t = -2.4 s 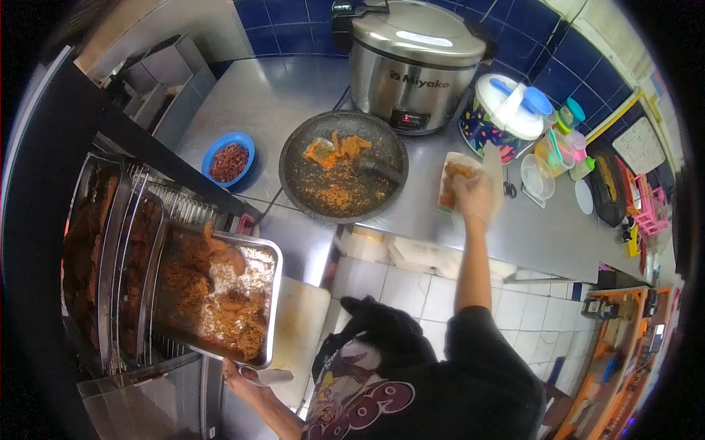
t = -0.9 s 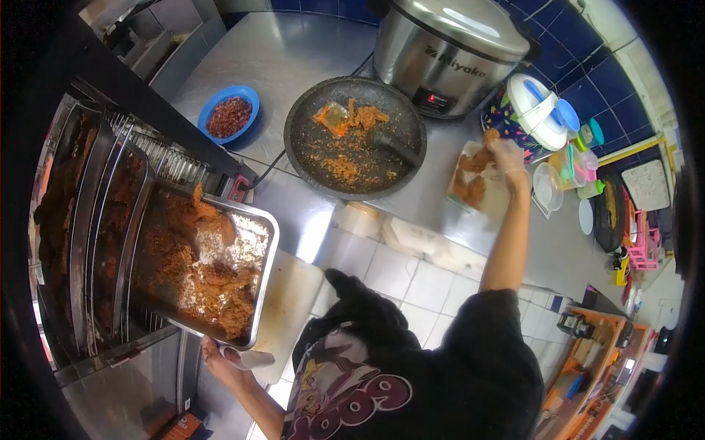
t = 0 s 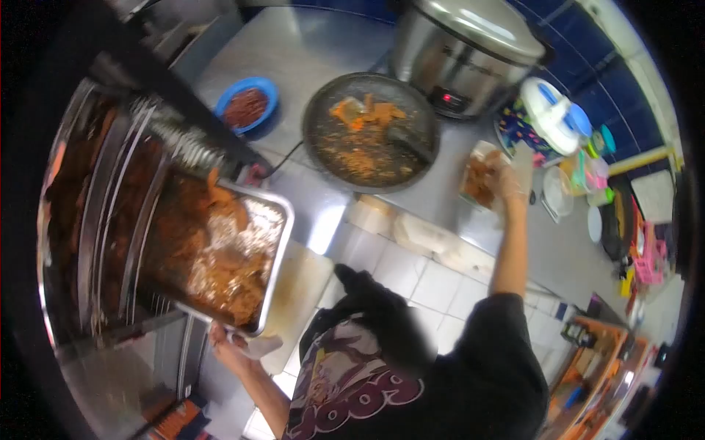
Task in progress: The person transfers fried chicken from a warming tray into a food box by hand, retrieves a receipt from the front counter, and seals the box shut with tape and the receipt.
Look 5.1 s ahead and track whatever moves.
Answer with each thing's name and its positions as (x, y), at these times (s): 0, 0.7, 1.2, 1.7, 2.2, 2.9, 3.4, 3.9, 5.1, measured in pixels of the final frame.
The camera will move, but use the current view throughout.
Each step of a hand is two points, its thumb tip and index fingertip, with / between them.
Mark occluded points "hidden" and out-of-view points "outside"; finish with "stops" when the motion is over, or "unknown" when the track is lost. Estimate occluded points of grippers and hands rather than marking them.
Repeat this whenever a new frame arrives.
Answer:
metal tray of fried chicken: (215, 253) (171, 244) (166, 233) stops
long white paper receipt: (259, 346) (230, 263) (221, 226) (251, 355) (264, 420) (251, 426) (255, 391) hidden outside
thin white pen: hidden hidden (184, 225) (251, 339) (258, 405) (233, 402) (247, 371) (258, 372) outside
sliding glass warmer door: (127, 379) (127, 379) (127, 379) (127, 379) (127, 379) (127, 379) (127, 379) (127, 379) (138, 234)
left hand: (217, 326)/(217, 319) (194, 258)/(199, 251) (202, 213)/(210, 210) (256, 325)/(252, 311) (267, 398)/(256, 383) (230, 397)/(226, 395) (243, 366)/(237, 364) (251, 368)/(243, 363) outside/(281, 439)
right hand: (490, 179)/(492, 165) (415, 217)/(430, 187) (352, 266)/(347, 243) (323, 260)/(299, 273) (293, 376)/(275, 388) (294, 372)/(274, 362) (272, 285)/(275, 282) (254, 273)/(257, 269) (168, 225)/(144, 193)

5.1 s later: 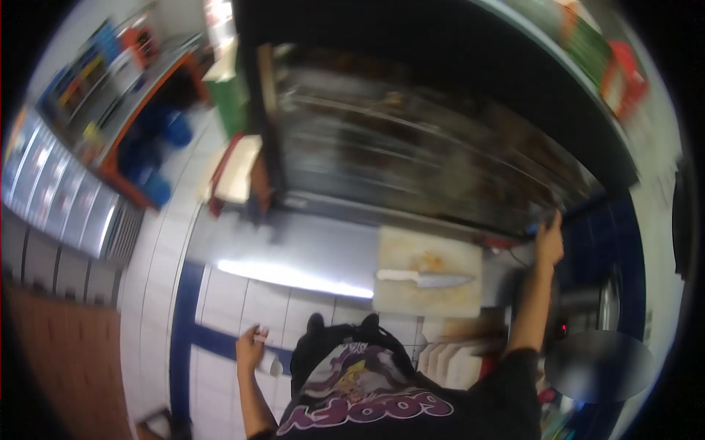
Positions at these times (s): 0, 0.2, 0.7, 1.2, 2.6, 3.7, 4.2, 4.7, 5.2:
paper food box: (545, 379) (545, 379) (545, 379) (538, 377) outside outside outside outside hidden
long white paper receipt: (271, 366) (267, 335) (290, 288) (392, 367) outside hidden outside outside outside
thin white pen: (260, 337) (283, 342) (346, 352) (410, 355) outside hidden outside outside hidden
sliding glass warmer door: (490, 170) (511, 188) (511, 180) (511, 180) hidden hidden hidden hidden hidden
left hand: (265, 329)/(258, 324) (270, 304)/(268, 304) (286, 269)/(304, 279) (425, 349)/(413, 344) outside unknown
right hand: (543, 224)/(558, 211) (538, 243)/(561, 234) (400, 403)/(399, 399) (531, 378)/(519, 369) outside unknown

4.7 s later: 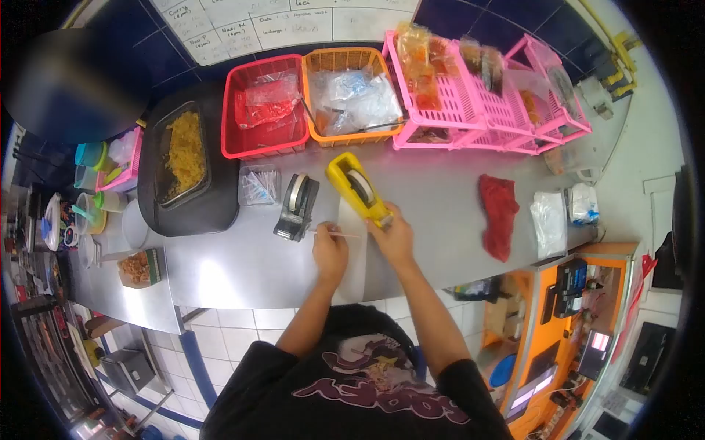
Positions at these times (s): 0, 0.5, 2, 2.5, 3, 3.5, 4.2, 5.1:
long white paper receipt: (352, 247) (352, 265) stops
left hand: (339, 230)/(332, 224) (370, 236)/(359, 211) (549, 349)/(551, 336) (550, 339)/(552, 326) (548, 334)/(554, 321) (554, 334)/(556, 325) (557, 329)/(557, 324) (565, 324)/(570, 319)
right hand: (368, 218)/(385, 206) (421, 260)/(444, 238) (585, 370)/(591, 371) (575, 361)/(584, 358) (538, 337)/(547, 333) (538, 336)/(548, 332) (540, 336)/(549, 332) (585, 313)/(589, 308)

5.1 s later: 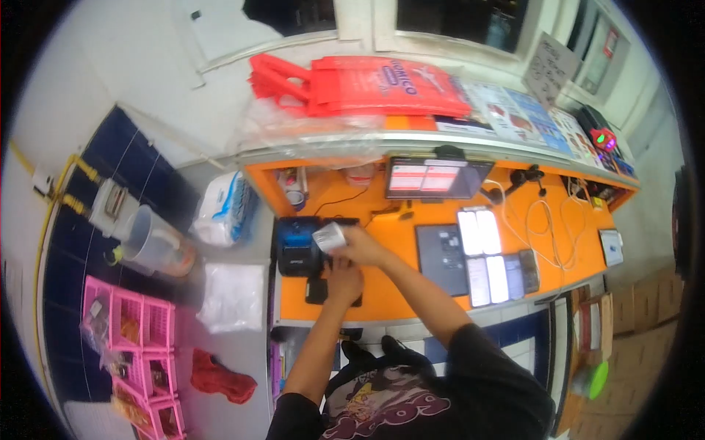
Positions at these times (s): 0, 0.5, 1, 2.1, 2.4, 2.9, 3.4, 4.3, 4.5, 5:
small printed order slip: (328, 236) (382, 286) (386, 310) (391, 355) (344, 422) outside hidden hidden hidden hidden
small printed order slip: hidden hidden (388, 299) (387, 306) (384, 308) (346, 414) hidden hidden hidden hidden
left hand: (361, 272)/(356, 258) (357, 283)/(364, 281) (382, 324)/(381, 328) (383, 351)/(382, 352) (345, 425)/(345, 423) outside unknown
right hand: (335, 251)/(329, 237) (378, 284)/(373, 281) (386, 305)/(390, 286) (393, 325)/(386, 304) (390, 312)/(385, 289) (353, 412)/(331, 408) outside outside outside unknown

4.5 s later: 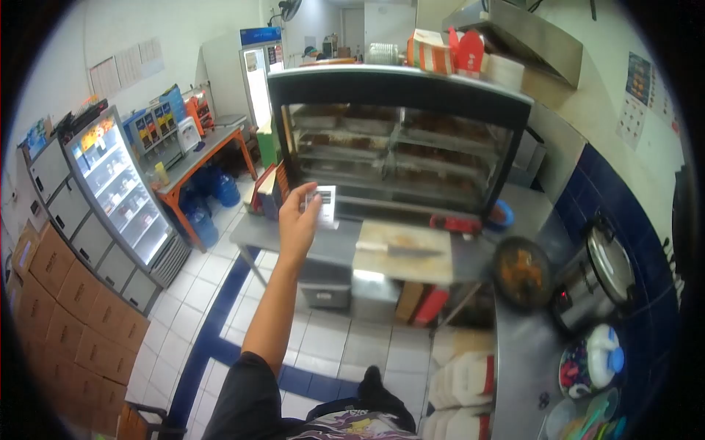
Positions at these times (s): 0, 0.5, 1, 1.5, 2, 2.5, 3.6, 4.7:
small printed order slip: (323, 207) (341, 78) (336, 78) (334, 79) (337, 78) hidden hidden (331, 78)
small printed order slip: hidden (455, 337) (412, 291) (417, 151) (496, 317) outside outside hidden
left hand: (318, 199)/(317, 188) (337, 71)/(336, 68) (334, 71)/(337, 68) (322, 77)/(327, 66) (329, 73)/(327, 64) (433, 256)/(433, 247) outside (384, 274)/(383, 269)
right hand: (423, 437)/(426, 433) (455, 337)/(458, 331) (415, 291)/(420, 285) (424, 150)/(431, 146) (501, 328)/(518, 326) outside outside (428, 259)/(424, 268)

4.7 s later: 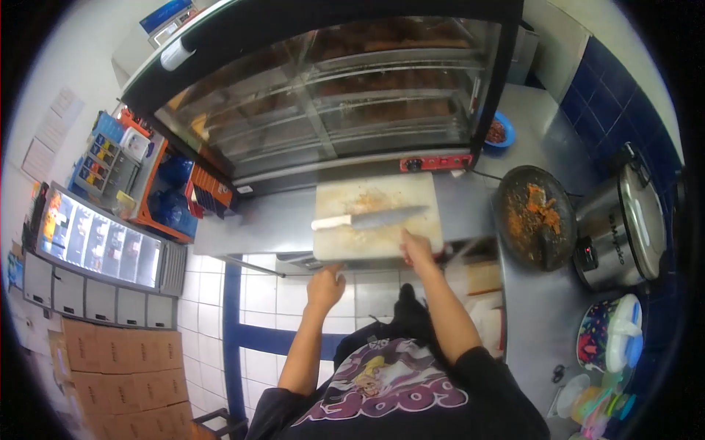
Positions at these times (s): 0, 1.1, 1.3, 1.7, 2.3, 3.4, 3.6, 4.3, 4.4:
left hand: (343, 278)/(342, 267) (420, 251)/(416, 249) (438, 337)/(437, 332) outside outside outside outside outside outside
right hand: (404, 232)/(402, 241) (432, 260)/(427, 244) (464, 315)/(454, 296) outside outside outside outside outside outside

